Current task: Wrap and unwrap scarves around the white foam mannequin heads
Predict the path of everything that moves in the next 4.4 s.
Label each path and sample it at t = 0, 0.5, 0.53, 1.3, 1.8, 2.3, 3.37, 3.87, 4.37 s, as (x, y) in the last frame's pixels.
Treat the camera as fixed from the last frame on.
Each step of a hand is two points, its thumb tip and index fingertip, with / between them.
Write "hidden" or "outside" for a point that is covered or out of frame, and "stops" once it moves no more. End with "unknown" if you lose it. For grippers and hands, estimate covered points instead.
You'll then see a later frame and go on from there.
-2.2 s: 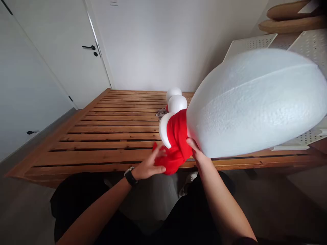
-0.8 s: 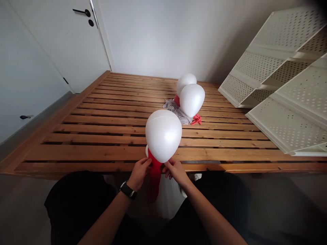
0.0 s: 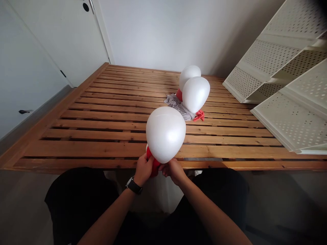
bright red scarf: (153, 165) (150, 156) (151, 156) (155, 161) (156, 160) (160, 166) (165, 155) (190, 160) (191, 150)
left hand: (156, 154)/(156, 159) (148, 149)/(149, 150) (149, 150)/(150, 150) (155, 169)/(158, 165) (147, 170)/(147, 173) (149, 174)/(150, 179) (129, 148)/(131, 143) (128, 141)/(128, 139) (136, 125)/(133, 122)

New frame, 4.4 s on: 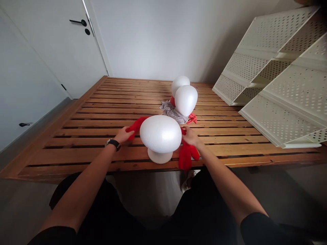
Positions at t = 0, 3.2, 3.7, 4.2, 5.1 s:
white foam mannequin head: (185, 101) (212, 78) (182, 109) (156, 137) (155, 140)
grey scarf: (172, 112) (182, 108) (168, 138) (151, 176) (153, 180)
left hand: (135, 129)/(132, 127) (131, 161)/(132, 146) (133, 166)/(136, 152) (138, 160)/(141, 159) (153, 164)/(151, 159)
right hand: (182, 134)/(183, 129) (200, 103)/(200, 100) unknown

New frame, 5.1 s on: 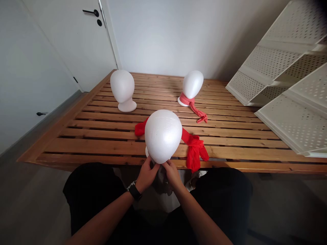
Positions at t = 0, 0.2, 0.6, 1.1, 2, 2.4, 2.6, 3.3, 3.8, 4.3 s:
white foam mannequin head: (163, 137) (163, 137) (163, 137) (163, 137) (169, 138) (168, 138) (167, 138) (171, 140) stops
grey scarf: (161, 177) (159, 177) (161, 173) (162, 173) (163, 175) (164, 174) (161, 168) (161, 165) (162, 169) (166, 170)
left hand: (160, 161)/(158, 156) (161, 163)/(161, 158) (158, 160)/(159, 158) (161, 161)/(161, 157) (164, 159)/(164, 165) (164, 159)/(163, 161) (159, 155)/(159, 157) (159, 160)/(159, 161) (155, 163)/(157, 163) (157, 162)/(160, 162)
right hand: (160, 159)/(157, 161) (159, 160)/(157, 160) (161, 158)/(160, 159) (163, 157)/(159, 158) (163, 165)/(162, 163) (162, 164)/(165, 164) (165, 162)/(165, 165) (177, 157)/(175, 164) (172, 164)/(175, 173) (184, 169)/(177, 174)

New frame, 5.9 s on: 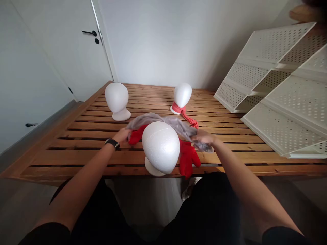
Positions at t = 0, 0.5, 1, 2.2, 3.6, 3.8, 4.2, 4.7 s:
white foam mannequin head: (160, 148) (161, 147) (109, 123) (102, 115) stops
white foam mannequin head: (182, 97) (182, 97) (182, 97) (182, 97) (247, 59) (196, 116) (156, 138) (156, 137)
grey scarf: (171, 122) (183, 148) stops
coral pink scarf: (182, 112) (182, 112) (182, 112) (182, 112) (221, 114) (184, 154) (158, 170) (157, 170)
left hand: (134, 129)/(133, 130) (159, 169)/(154, 154) (129, 143)/(119, 132) (112, 142)/(96, 138) (144, 159)/(146, 154) (144, 158)/(146, 159) (154, 163)/(156, 162) (157, 161)/(158, 158)
right hand: (187, 140)/(190, 141) (169, 157)/(168, 149) (165, 158)/(162, 149) (177, 140)/(175, 141) (220, 113)/(217, 114) (186, 144)/(184, 142) (159, 163)/(158, 153) unknown

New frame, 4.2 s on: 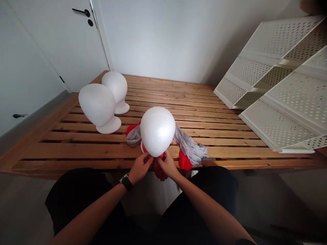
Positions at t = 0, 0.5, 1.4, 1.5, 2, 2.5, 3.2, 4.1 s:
white foam mannequin head: (157, 132) (157, 131) (155, 135) (156, 134) (162, 129) (165, 133) stops
coral pink scarf: (158, 164) (157, 163) (156, 166) (156, 163) (150, 156) (153, 159) (157, 162) (159, 165)
left hand: (155, 157)/(156, 156) (158, 155)/(158, 152) (158, 157)/(157, 164) (157, 157)/(155, 163) (151, 156)/(151, 157) (157, 160)/(158, 163) (157, 159)/(159, 161) (159, 158)/(162, 160)

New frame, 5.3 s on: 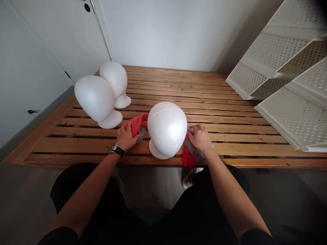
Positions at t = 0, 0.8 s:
white foam mannequin head: (167, 130) (98, 130)
coral pink scarf: (139, 122) (169, 130)
left hand: (138, 134)/(129, 122) (122, 150)/(110, 140)
right hand: (188, 133)/(189, 129) (163, 156)/(159, 141)

